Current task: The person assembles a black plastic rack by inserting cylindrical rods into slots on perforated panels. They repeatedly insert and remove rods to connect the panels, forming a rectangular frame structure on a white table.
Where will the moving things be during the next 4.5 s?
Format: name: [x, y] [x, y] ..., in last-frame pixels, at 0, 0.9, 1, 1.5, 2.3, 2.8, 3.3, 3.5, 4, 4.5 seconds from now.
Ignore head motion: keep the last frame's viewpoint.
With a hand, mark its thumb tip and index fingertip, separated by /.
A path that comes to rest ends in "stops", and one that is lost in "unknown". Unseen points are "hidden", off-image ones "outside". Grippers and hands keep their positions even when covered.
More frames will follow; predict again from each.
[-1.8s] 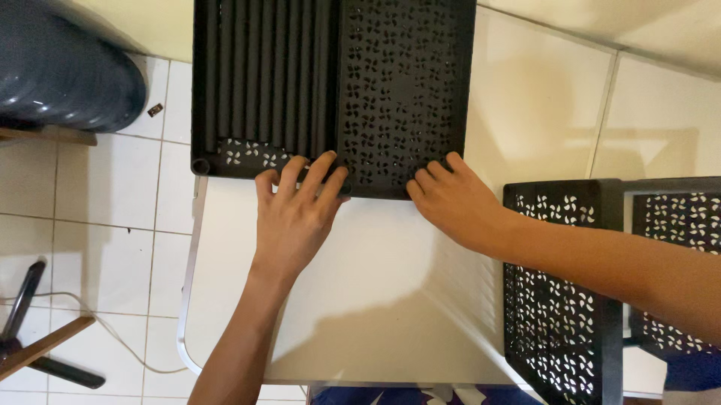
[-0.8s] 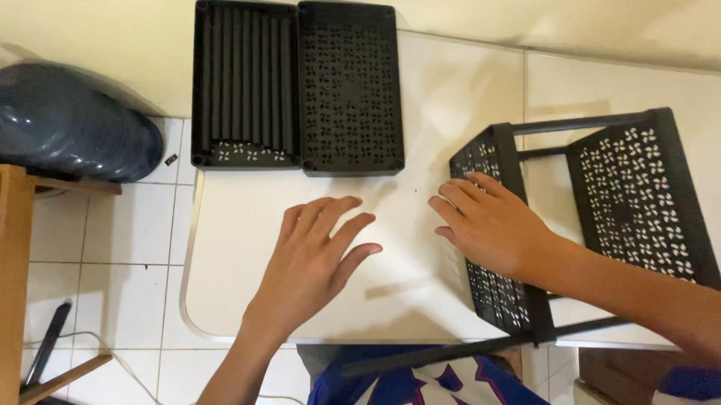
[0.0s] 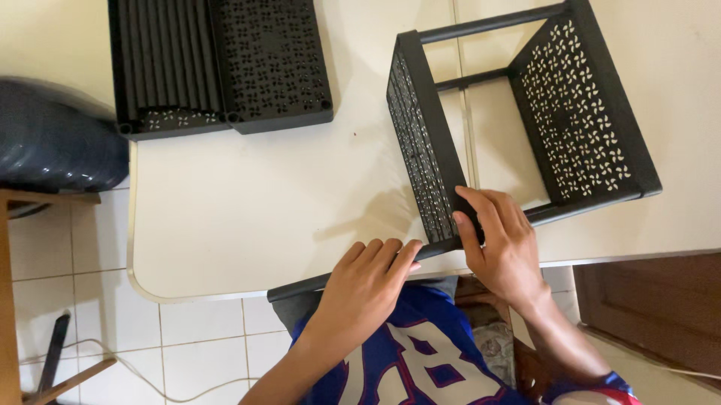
black plastic rod: [358, 271] [343, 251] stops
left hand: [414, 269]/[412, 241] [406, 248]/[383, 238] [407, 248]/[385, 242] [382, 246]/[396, 225] [405, 247]/[399, 226] [393, 249]/[403, 229] [397, 249]/[406, 225] [393, 248]/[406, 223] [409, 247]/[407, 225] [394, 242]/[406, 225]

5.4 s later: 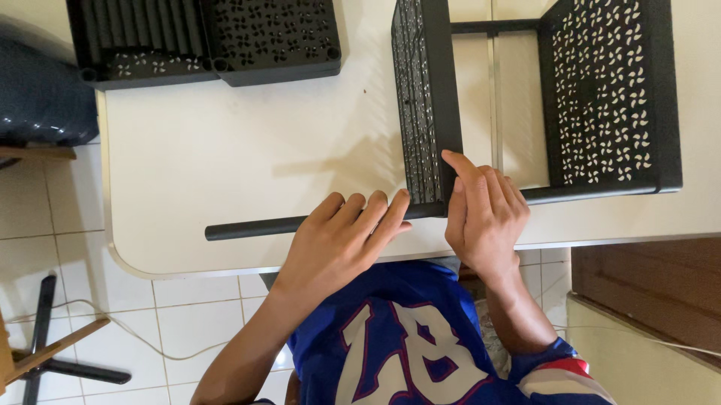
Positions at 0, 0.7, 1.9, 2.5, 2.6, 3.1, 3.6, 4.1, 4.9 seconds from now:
left hand: [400, 227]/[397, 192] [395, 224]/[387, 200] [395, 223]/[384, 202] [373, 223]/[381, 204] [381, 222]/[382, 203] [392, 225]/[383, 203] [369, 223]/[383, 197] [388, 223]/[384, 196] [385, 221]/[377, 202]

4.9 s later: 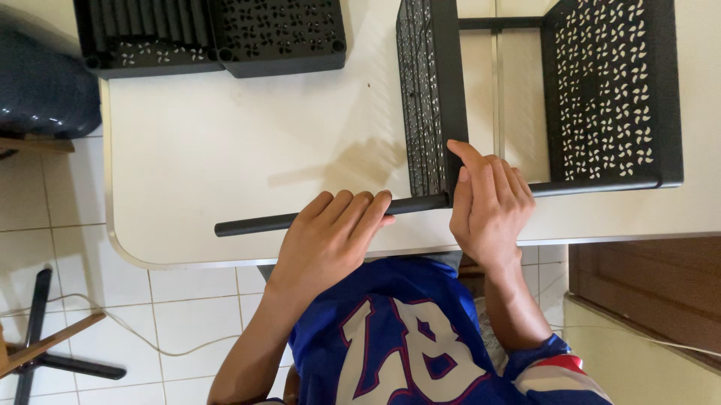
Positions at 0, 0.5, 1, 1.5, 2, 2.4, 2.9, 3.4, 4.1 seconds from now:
black plastic rod: [331, 216] [340, 209] [328, 195] [323, 186] [316, 212] [311, 217] [293, 246] [288, 242] [346, 233]
partly assembled black plastic rack: [530, 90] [524, 86] [513, 92] stops
left hand: [387, 215]/[380, 195] [360, 200]/[359, 178] [321, 188]/[324, 162] [301, 182]/[296, 163] [267, 177]/[250, 156] [205, 214]/[184, 198] [192, 264]/[171, 264] [188, 265]/[170, 267] [246, 263]/[237, 247]
right hand: [469, 166]/[459, 143] [469, 162]/[463, 142] [358, 232]/[360, 210] [349, 259]/[342, 235] [358, 271]/[350, 250] [401, 242]/[398, 220] [439, 218]/[436, 206] [400, 232]/[396, 208] [457, 216]/[456, 197]

